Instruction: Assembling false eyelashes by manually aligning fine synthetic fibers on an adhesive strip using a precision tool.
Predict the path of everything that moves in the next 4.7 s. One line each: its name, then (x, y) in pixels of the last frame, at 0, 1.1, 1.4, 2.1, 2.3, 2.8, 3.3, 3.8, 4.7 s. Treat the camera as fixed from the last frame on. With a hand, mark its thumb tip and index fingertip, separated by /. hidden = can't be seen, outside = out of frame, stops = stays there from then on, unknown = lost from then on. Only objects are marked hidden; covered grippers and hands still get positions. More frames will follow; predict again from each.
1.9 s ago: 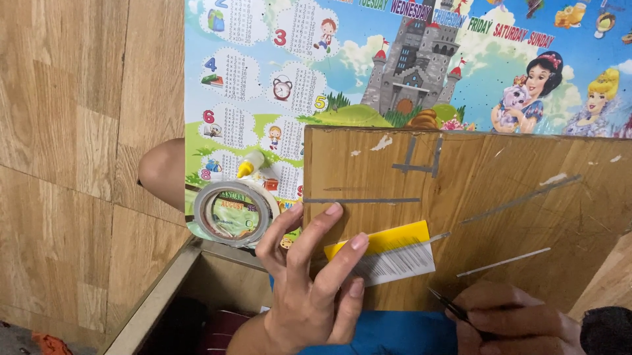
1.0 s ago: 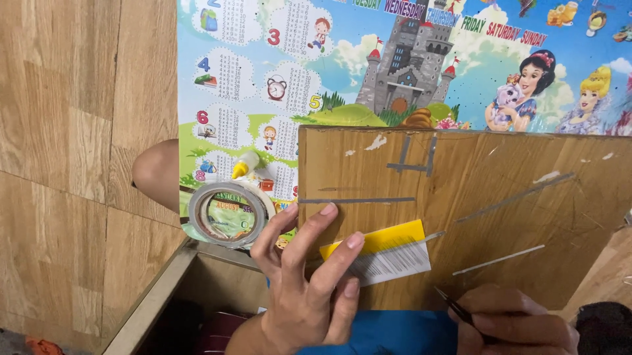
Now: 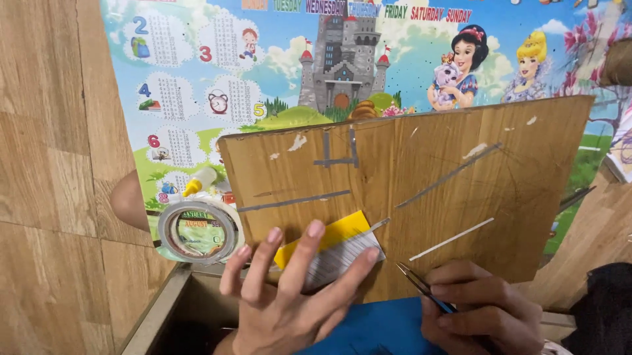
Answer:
black precision tweezers: (442, 306) (447, 305) (446, 306) (460, 303) (438, 292) (434, 284) stops
left hand: (363, 285)/(372, 250) (371, 290)/(387, 255) (376, 282)/(387, 255) (298, 277)/(289, 244) (289, 266)/(280, 228) (280, 263)/(279, 229) (284, 266)/(281, 230) (288, 267)/(284, 231) (285, 265)/(299, 232)
right hand: (420, 305)/(447, 321) (427, 309)/(442, 322) (426, 312)/(440, 321) (426, 295)/(464, 316) (407, 292)/(443, 303) (409, 290)/(441, 292) (408, 282)/(439, 295) (412, 284)/(440, 296) (402, 283)/(435, 297)

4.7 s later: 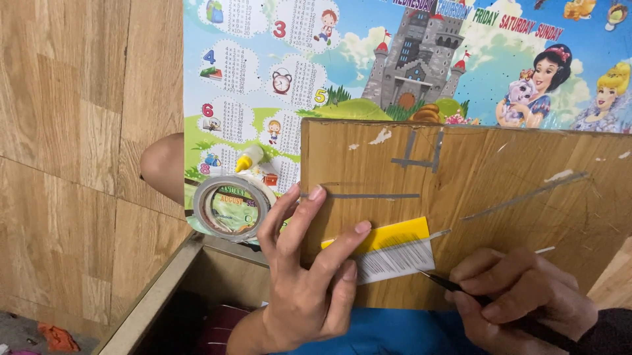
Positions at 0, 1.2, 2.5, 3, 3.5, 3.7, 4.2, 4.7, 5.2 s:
black precision tweezers: (494, 307) (491, 308) (480, 317) (465, 304) (462, 302) (462, 302) (461, 301) (458, 298) (453, 298)
left hand: (343, 259)/(364, 228) (356, 268)/(398, 242) (414, 327)/(405, 246) (397, 330)/(368, 240) stops
right hand: (452, 296)/(493, 317) (456, 294)/(488, 316) (440, 312)/(472, 328) (431, 309)/(454, 312) (429, 306)/(451, 309) (426, 306)/(451, 310) (429, 305)/(451, 311) (425, 303)/(448, 306) (424, 300)/(441, 309)

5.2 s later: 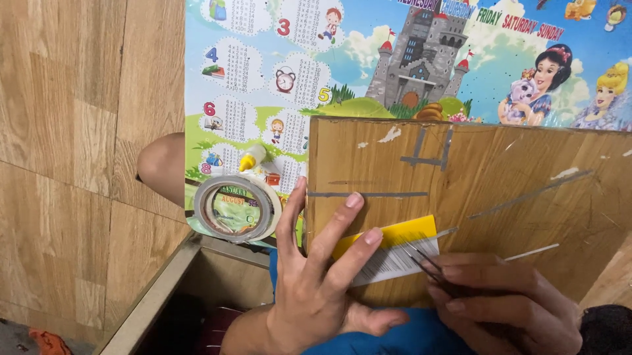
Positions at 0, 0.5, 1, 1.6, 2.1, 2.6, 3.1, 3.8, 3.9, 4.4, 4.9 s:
black precision tweezers: (461, 296) (479, 300) (475, 297) (468, 293) (455, 282) (443, 289) (447, 287) (447, 291) stops
left hand: (404, 328)/(375, 235) (404, 310)/(380, 233) (384, 272)/(378, 232) (384, 269)/(380, 229) (383, 260)/(380, 221) (382, 253)/(382, 216) (377, 251)/(377, 216) stops
right hand: (432, 298)/(450, 307) (440, 299)/(471, 308) (439, 299)/(465, 306) (436, 301)/(455, 301) (433, 301)/(449, 289) (452, 323)/(438, 285) (457, 339)/(453, 282) (466, 332)/(450, 281) (461, 337)/(448, 279) (459, 333)/(454, 280) (461, 325)/(450, 283)

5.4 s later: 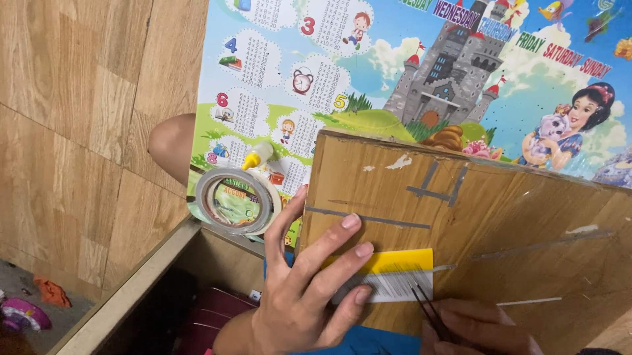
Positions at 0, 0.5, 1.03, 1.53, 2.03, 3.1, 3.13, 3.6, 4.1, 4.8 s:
left hand: (362, 287)/(367, 250) (360, 288)/(365, 250) (361, 289)/(366, 250) (363, 290)/(368, 250) (363, 288)/(369, 251) (358, 288)/(366, 251) (358, 289)/(366, 252) (356, 292)/(362, 253) (358, 291)/(363, 253) (370, 294)/(403, 274)
right hand: (450, 323)/(429, 306) (346, 269)/(347, 219) (398, 324)/(397, 294) (450, 345)/(442, 312) (452, 348)/(442, 310) (438, 299)/(421, 261) (457, 305)/(440, 267) (453, 342)/(433, 308) outside/(441, 310) outside/(451, 316)

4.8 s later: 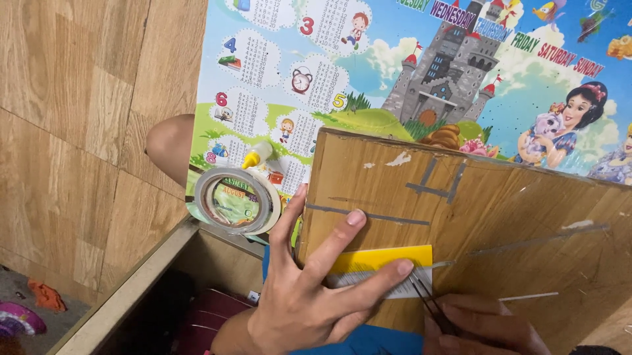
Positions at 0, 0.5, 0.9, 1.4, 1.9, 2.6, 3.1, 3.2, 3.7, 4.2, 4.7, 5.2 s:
left hand: (373, 288)/(406, 267) (354, 284)/(372, 250) (351, 279)/(386, 259) (363, 285)/(405, 268) (360, 281)/(405, 267) (344, 287)/(375, 267) (340, 287)/(371, 266) (341, 288)/(370, 266) (342, 284)/(369, 262) stops
right hand: outside/(451, 312) outside/(446, 307) outside/(447, 310) outside/(448, 308) (466, 354)/(448, 313) (446, 353)/(441, 311) (362, 286)/(341, 229) (405, 315)/(380, 269) (453, 352)/(440, 303) outside/(445, 310) (452, 340)/(432, 307) (455, 346)/(439, 309)

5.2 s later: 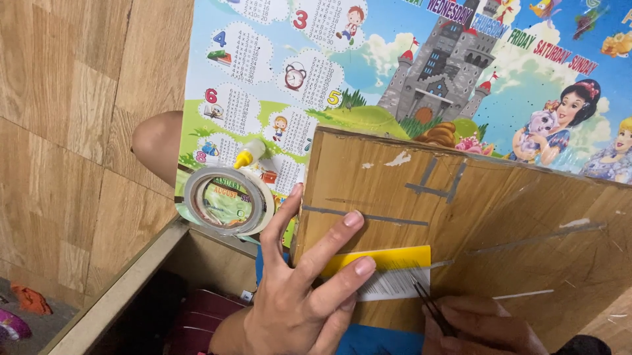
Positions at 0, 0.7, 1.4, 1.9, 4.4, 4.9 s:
black precision tweezers: (440, 321) (441, 322) (448, 325) (465, 329) hidden hidden
left hand: (341, 286)/(369, 264) (340, 286)/(367, 264) (342, 289)/(369, 265) (341, 291)/(368, 267) (341, 279)/(369, 245) (337, 284)/(366, 249)
right hand: (449, 342)/(433, 306) (453, 347)/(445, 316) (433, 326)/(418, 299) (462, 352)/(446, 335) unknown

